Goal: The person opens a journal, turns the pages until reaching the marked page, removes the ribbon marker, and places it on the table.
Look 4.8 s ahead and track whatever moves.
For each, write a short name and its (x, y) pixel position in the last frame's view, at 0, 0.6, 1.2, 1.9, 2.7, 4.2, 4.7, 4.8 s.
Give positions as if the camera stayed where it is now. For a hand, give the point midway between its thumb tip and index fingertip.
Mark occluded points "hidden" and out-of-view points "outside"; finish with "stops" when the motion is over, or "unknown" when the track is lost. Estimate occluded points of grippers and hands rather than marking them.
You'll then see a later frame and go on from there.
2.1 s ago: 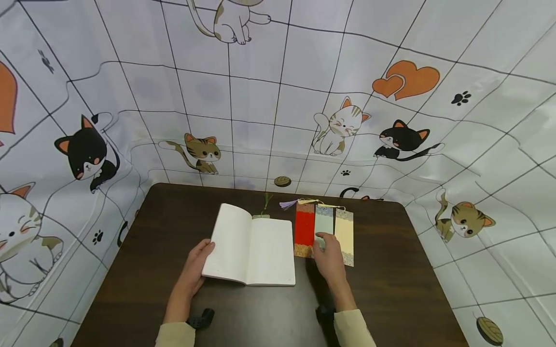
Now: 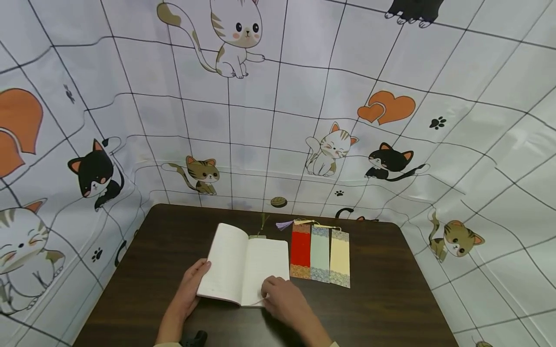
right hand: (262, 296) (264, 266) (229, 284) (246, 283) (255, 288) (268, 285) (264, 262) (253, 266)

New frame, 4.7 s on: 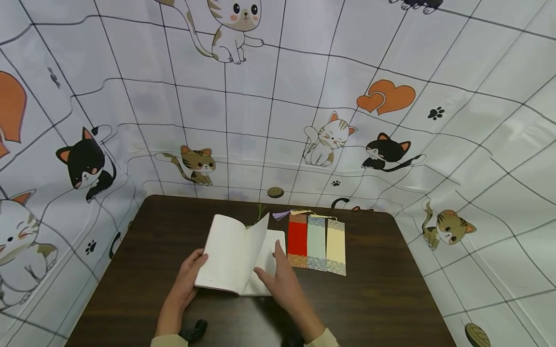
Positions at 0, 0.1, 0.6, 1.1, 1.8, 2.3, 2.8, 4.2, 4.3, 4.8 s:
right hand: (262, 253) (251, 257) (224, 279) (220, 282) (246, 279) (249, 279) (249, 281) (270, 253) (270, 252) (234, 261)

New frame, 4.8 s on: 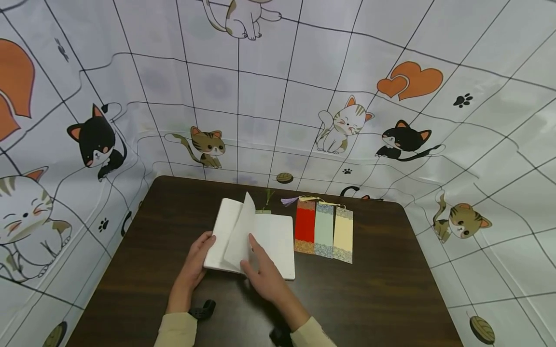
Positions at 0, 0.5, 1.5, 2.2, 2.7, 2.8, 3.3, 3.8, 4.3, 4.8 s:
right hand: (243, 246) (231, 258) (257, 263) (264, 269) (271, 270) (272, 271) (280, 240) (248, 248) (237, 258) (233, 262)

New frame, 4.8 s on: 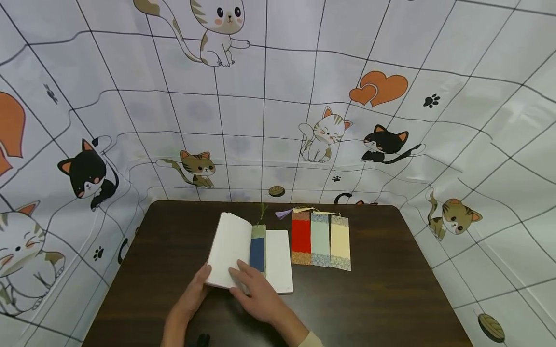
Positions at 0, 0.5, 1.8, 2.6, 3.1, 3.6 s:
brown journal with blank pages: (249, 255) (248, 257) (250, 256) (268, 256) (269, 260) (269, 260)
blue bookmark with green tassel: (257, 251) (256, 253) (259, 251) (307, 237) (341, 240) (359, 246)
left hand: (213, 259) (220, 262) (225, 253) (264, 266) (282, 278) (284, 287)
right hand: (227, 277) (258, 257) (262, 255) (312, 241) (346, 245) (362, 251)

